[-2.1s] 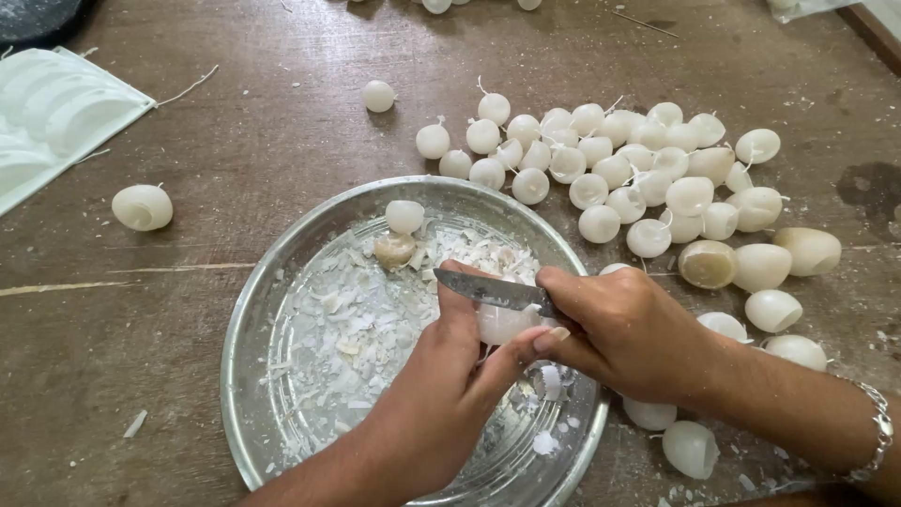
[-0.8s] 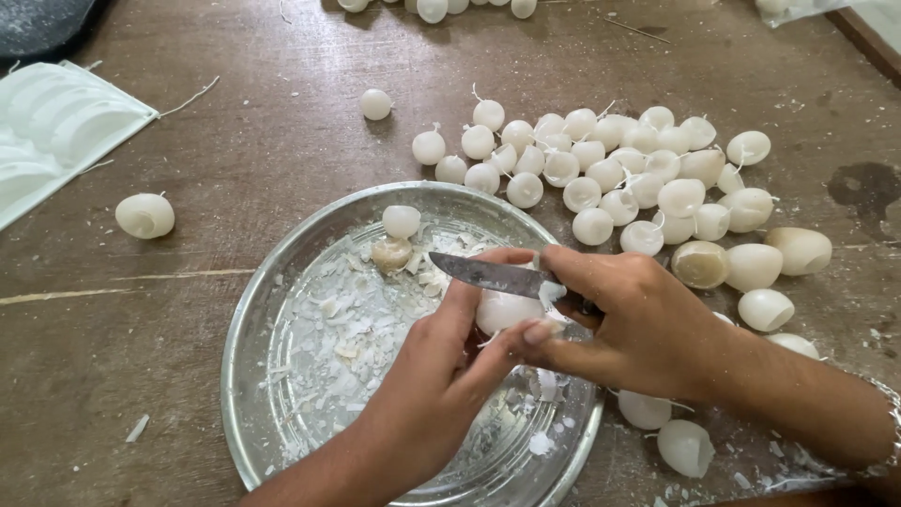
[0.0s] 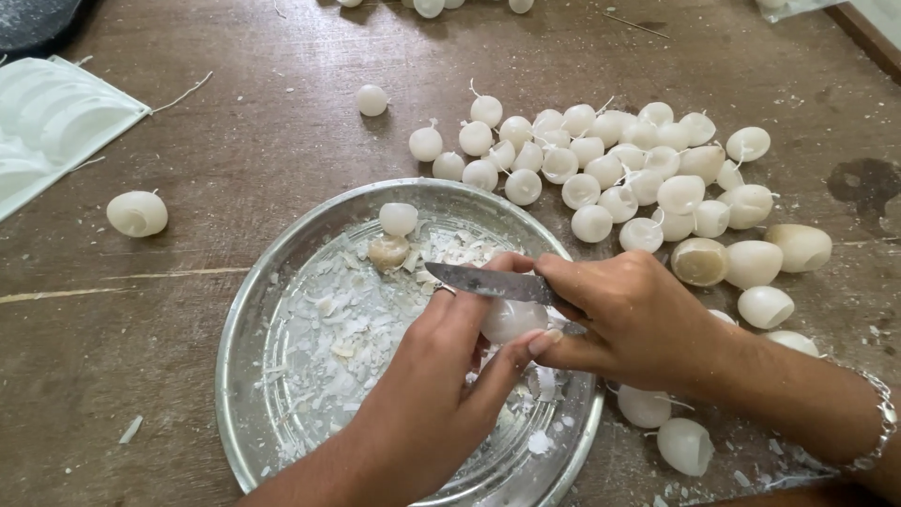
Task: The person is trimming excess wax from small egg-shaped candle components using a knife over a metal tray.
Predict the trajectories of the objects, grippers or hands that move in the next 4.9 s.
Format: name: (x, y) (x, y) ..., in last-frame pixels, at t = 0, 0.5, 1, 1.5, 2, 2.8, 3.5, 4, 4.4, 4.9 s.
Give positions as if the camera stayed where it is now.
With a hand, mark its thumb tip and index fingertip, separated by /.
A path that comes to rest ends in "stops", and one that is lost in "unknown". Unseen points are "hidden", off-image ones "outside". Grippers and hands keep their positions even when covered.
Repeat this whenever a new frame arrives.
small knife with blue-tipped handle: (518, 287) (513, 300) (507, 298) (507, 295) (507, 303) (505, 294) (518, 272) (522, 254) (515, 246) (518, 246)
white egg-shaped wax candle: (514, 320) (515, 330) (510, 328) (501, 323) (507, 329) (502, 318) (492, 296) (495, 285) (507, 292) (504, 290)
left hand: (529, 342)/(511, 267) (519, 358)/(500, 376) (521, 348)/(490, 366) (517, 350)/(492, 303) (530, 337)/(502, 383) (521, 322)/(517, 297) (517, 329)/(500, 264) (510, 320)/(496, 255) (505, 316)/(507, 260) (511, 314)/(510, 266)
right hand: (526, 350)/(538, 286) (523, 358)/(532, 309) (521, 351)/(538, 312) (527, 338)/(539, 307) (522, 346)/(550, 323) (524, 330)/(540, 306) (547, 307)/(531, 277) (543, 280)/(537, 255) (547, 257)/(542, 261) (524, 322)/(494, 207)

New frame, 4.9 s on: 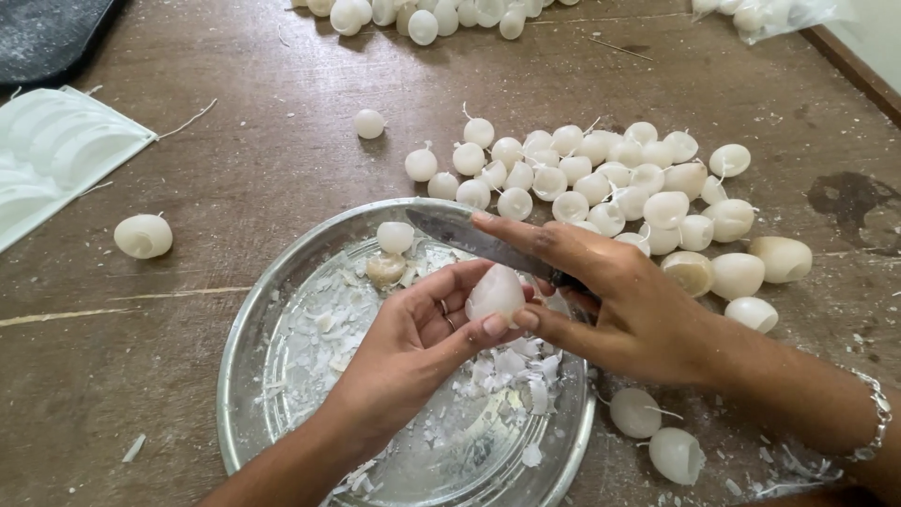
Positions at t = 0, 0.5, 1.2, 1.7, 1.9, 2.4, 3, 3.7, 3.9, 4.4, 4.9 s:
small knife with blue-tipped handle: (507, 253) (497, 267) (495, 267) (493, 271) (493, 276) (487, 306) (489, 278) (488, 282) (490, 289) (487, 313) (506, 273)
white egg-shaped wax candle: (496, 296) (515, 313) (511, 311) (512, 313) (512, 314) (508, 323) (510, 313) (506, 312) (505, 315) (500, 326) (515, 299)
left hand: (501, 318)/(502, 274) (518, 342)/(518, 290) (511, 340)/(504, 281) (514, 338)/(513, 286) (517, 338)/(521, 297) (507, 331)/(521, 330) (510, 335)/(512, 296) (512, 332)/(514, 313) (511, 335)/(512, 320) (504, 334)/(508, 338) (511, 323)/(508, 278)
right hand: (513, 325)/(484, 217) (513, 368)/(471, 239) (515, 378)/(476, 239) (517, 374)/(479, 246) (514, 370)/(479, 253) (512, 361)/(475, 283) (512, 368)/(477, 251) (513, 349)/(476, 260) (514, 356)/(475, 268) (509, 358)/(467, 290) (517, 340)/(487, 242)

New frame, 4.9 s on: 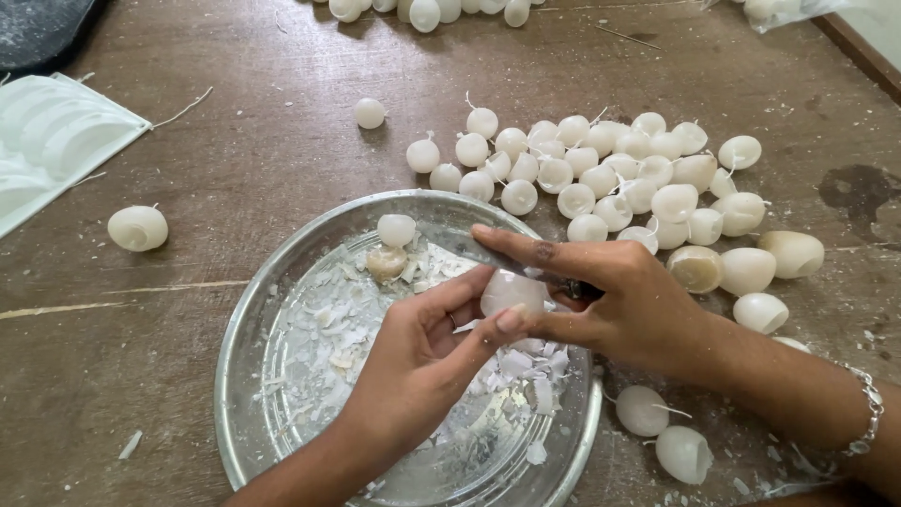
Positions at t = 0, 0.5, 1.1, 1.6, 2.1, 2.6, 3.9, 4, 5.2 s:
small knife with blue-tipped handle: (504, 268) (498, 279) (498, 305) (499, 281) (499, 286) (502, 275) (512, 260) (512, 258) (519, 270)
white egg-shaped wax candle: (512, 294) (514, 306) (504, 318) (509, 309) (508, 311) (509, 303) (516, 306) (519, 305) (526, 311)
left hand: (509, 318)/(506, 273) (523, 332)/(518, 324) (509, 322)/(517, 326) (518, 339)/(500, 327) (528, 340)/(485, 340) (519, 337)/(493, 314) (517, 331)/(519, 290) (517, 332)/(518, 284) (521, 336)/(530, 303)
right hand: (515, 336)/(484, 237) (516, 339)/(482, 255) (525, 320)/(485, 277) (521, 332)/(479, 260) (521, 323)/(487, 265) (521, 318)/(486, 242) (512, 349)/(540, 254) (510, 353)/(548, 271) (520, 352)/(555, 291)

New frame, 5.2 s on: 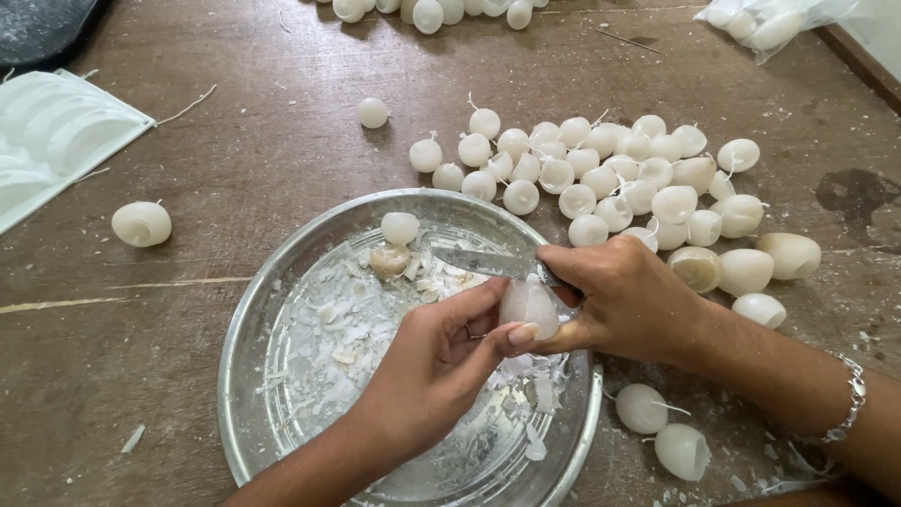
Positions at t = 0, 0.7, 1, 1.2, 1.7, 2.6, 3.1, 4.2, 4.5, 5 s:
small knife with blue-tipped handle: (521, 268) (518, 278) (519, 272) (518, 272) (500, 262) (498, 280) (494, 273) (490, 294) (486, 304) (495, 272)
white egg-shaped wax candle: (528, 307) (531, 313) (531, 309) (528, 309) (512, 297) (511, 302) (514, 303) (512, 312) (506, 317) (512, 305)
left hand: (524, 331)/(532, 300) (531, 336)/(538, 329) (530, 330)/(533, 326) (528, 331)/(527, 325) (512, 317)/(516, 283) (501, 320)/(509, 307) (514, 322)/(523, 312) (515, 329)/(508, 339) (501, 314)/(513, 312) (506, 327)/(504, 303)
right hand: (521, 349)/(556, 289) (521, 348)/(546, 291) (521, 342)/(573, 300) (517, 342)/(561, 297) (515, 347)/(485, 235) (518, 347)/(481, 258) (519, 349)/(480, 248) (518, 349)/(483, 273) (517, 333)/(482, 277) (516, 348)/(482, 249)

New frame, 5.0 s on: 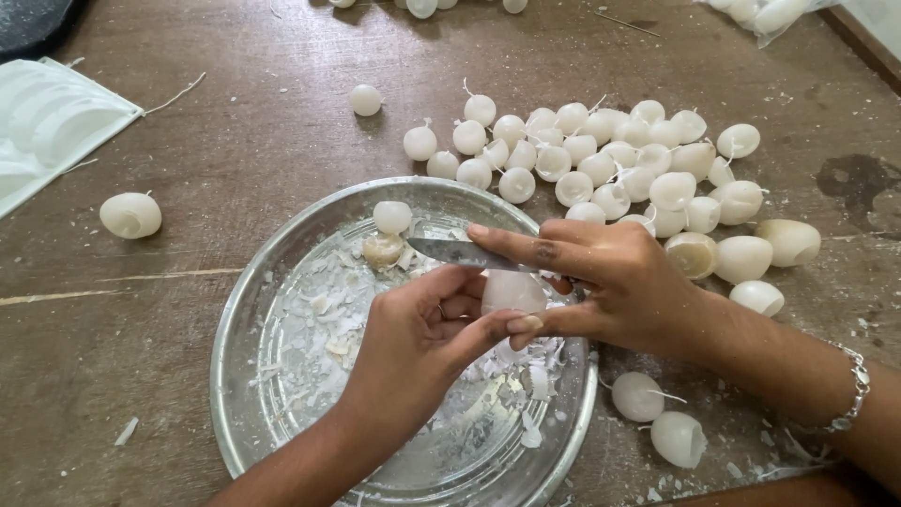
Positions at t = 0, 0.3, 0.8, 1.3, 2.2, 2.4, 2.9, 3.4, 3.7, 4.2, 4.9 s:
small knife with blue-tipped handle: (496, 259) (494, 270) (497, 266) (487, 281) (488, 292) (489, 290) (499, 260) (513, 255) (517, 246) (486, 271) (480, 274)
white egg-shaped wax candle: (512, 293) (515, 295) (516, 298) (514, 302) (505, 306) (504, 305) (509, 287) (485, 285) (472, 279) (510, 304) (515, 307)
left hand: (506, 315)/(504, 291) (520, 316)/(512, 307) (518, 327)/(506, 309) (521, 317)/(516, 323) (511, 312)/(515, 320) (517, 309)/(517, 321) (512, 312)/(509, 286) (504, 303)/(481, 247) (504, 305)/(478, 277) (533, 335)/(518, 325) (533, 331)/(522, 336)
right hand: (516, 336)/(482, 236) (518, 325)/(481, 250) (518, 339)/(480, 245) (516, 332)/(484, 262) (513, 329)/(483, 273) (515, 321)/(483, 268) (510, 321)/(484, 229) (529, 276)/(506, 204) (570, 260)/(513, 199) (512, 357)/(475, 248) (519, 363)/(468, 255)

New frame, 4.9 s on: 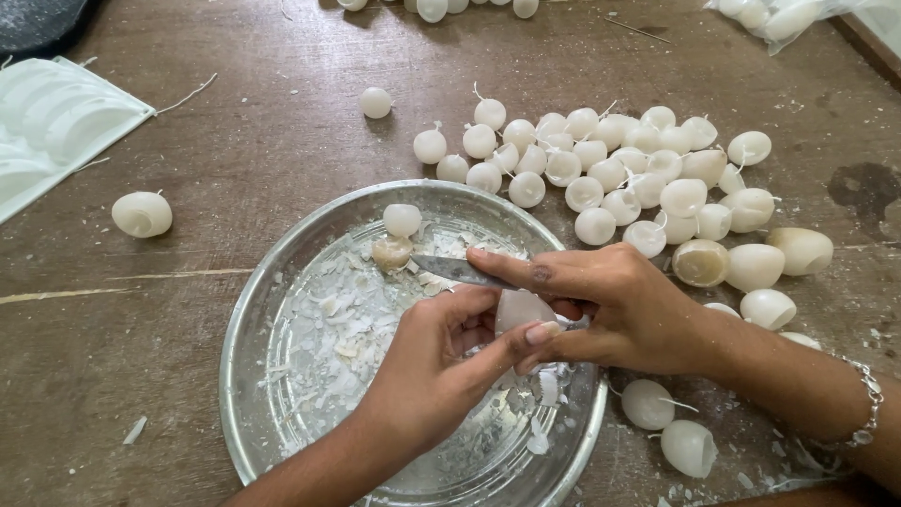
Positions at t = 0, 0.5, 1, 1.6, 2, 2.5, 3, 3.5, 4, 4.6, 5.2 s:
small knife with blue-tipped handle: (490, 279) (494, 287) (499, 274) (504, 280) (492, 294) (493, 302) (498, 305) (498, 281) (495, 293) (492, 305) (508, 264)
left hand: (542, 336)/(531, 341) (542, 334)/(531, 339) (542, 335)/(529, 318) (533, 340)/(530, 327) (539, 336)/(520, 347) (540, 330)/(529, 343) (530, 333)/(526, 326) (537, 331)/(534, 312) (537, 327)/(532, 332) (533, 315)/(527, 293) (534, 331)/(533, 289)
right hand: (528, 369)/(478, 260) (529, 367)/(480, 264) (521, 360)/(480, 247) (527, 358)/(492, 257) (522, 359)/(485, 279) (524, 366)/(481, 280) (525, 352)/(488, 281) (526, 350)/(485, 258) (520, 341)/(484, 276) (519, 335)/(483, 280) (523, 345)/(490, 239)

